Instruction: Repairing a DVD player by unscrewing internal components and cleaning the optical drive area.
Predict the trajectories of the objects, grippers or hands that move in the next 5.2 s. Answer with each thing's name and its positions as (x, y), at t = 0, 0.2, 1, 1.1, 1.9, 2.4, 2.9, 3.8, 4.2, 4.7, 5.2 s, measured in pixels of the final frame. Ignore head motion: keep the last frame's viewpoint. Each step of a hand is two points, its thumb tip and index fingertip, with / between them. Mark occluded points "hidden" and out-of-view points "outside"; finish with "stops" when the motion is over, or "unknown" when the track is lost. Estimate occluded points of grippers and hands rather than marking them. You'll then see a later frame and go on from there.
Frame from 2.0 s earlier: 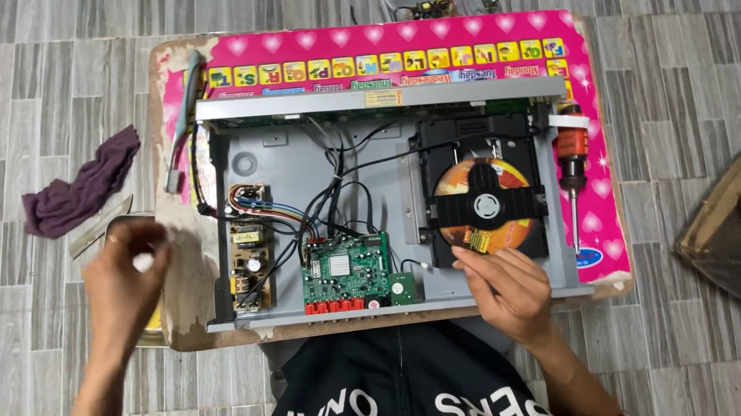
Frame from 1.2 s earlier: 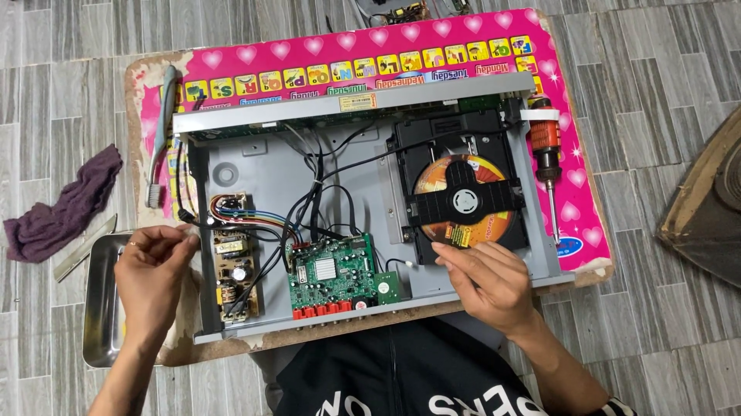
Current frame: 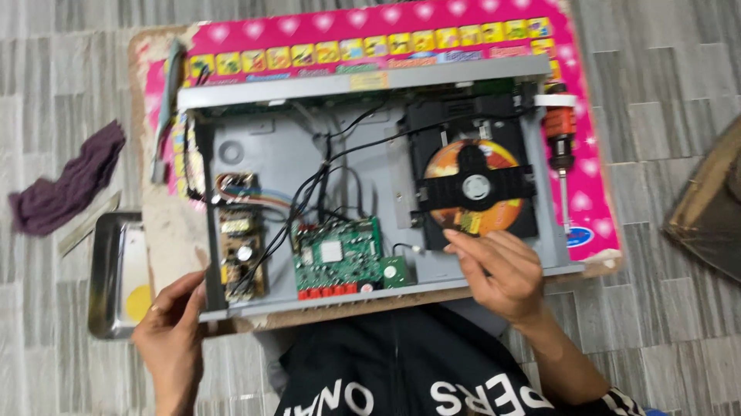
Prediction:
small white cotton wad: hidden hidden (201, 315) (197, 319) (200, 315) hidden hidden (284, 311) (304, 305) (312, 324) (273, 296)
left hand: (201, 290)/(199, 278) (204, 297)/(203, 285) (202, 330)/(191, 319) (201, 335)/(190, 330) (211, 323)/(205, 327) (240, 321)/(231, 321) (256, 320)/(250, 317) (287, 314)/(265, 337) (305, 313)/(283, 304) (306, 353)/(279, 332) (267, 312)/(270, 295)
right hand: (460, 249)/(451, 229) (462, 244)/(453, 225) (468, 238)/(457, 226) (472, 236)/(462, 225) (473, 228)/(465, 217) (468, 230)/(460, 221) (463, 231)/(452, 220) (464, 235)/(455, 224) (467, 237)/(459, 234) (328, 345)/(310, 342) (277, 325)/(270, 311)

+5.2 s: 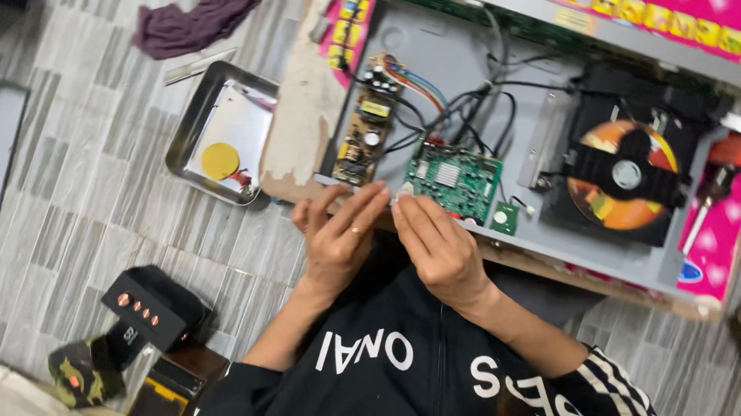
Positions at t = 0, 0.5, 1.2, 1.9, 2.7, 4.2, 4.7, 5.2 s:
small white cotton wad: (404, 192) (478, 223) (469, 265) (461, 245) (415, 228) (577, 282) (576, 276) (574, 270)
left hand: (378, 208)/(392, 193) (384, 204)/(401, 198) (391, 202)/(408, 196) (402, 202)/(413, 201) (400, 200)/(411, 188) (558, 278)/(589, 266) (566, 274)/(580, 269) (570, 274)/(584, 270)
right hand: (397, 219)/(392, 205) (472, 243)/(469, 237) (475, 295)/(473, 280) (469, 240)/(452, 243) (428, 218)/(413, 240) (572, 280)/(566, 286) (570, 290)/(568, 288) (624, 302)/(623, 311)

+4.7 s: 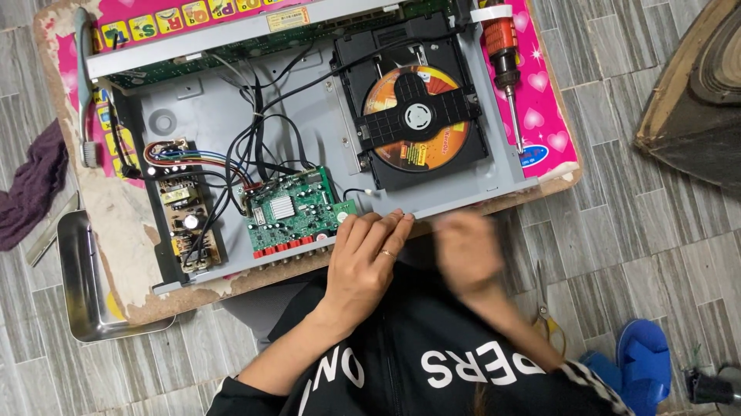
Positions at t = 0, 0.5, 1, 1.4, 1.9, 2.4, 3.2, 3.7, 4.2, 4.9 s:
small white cotton wad: (439, 213) (431, 210) (423, 207) (538, 179) (537, 196) (540, 180) (529, 159) (526, 156) (529, 180) (507, 109)
left hand: (401, 231)/(415, 216) (401, 231)/(415, 216) (397, 232)/(412, 209) (402, 238)/(409, 207) (406, 236)/(413, 207) (409, 239)/(414, 206) stops
right hand: (455, 221)/(451, 221) (511, 197)/(514, 206) (428, 226)/(418, 218) (532, 200)/(532, 187) (530, 203)/(538, 187) (544, 199)/(550, 180) (537, 176)/(535, 155) (531, 170)/(528, 155) (541, 198)/(529, 182) (508, 116)/(512, 112)

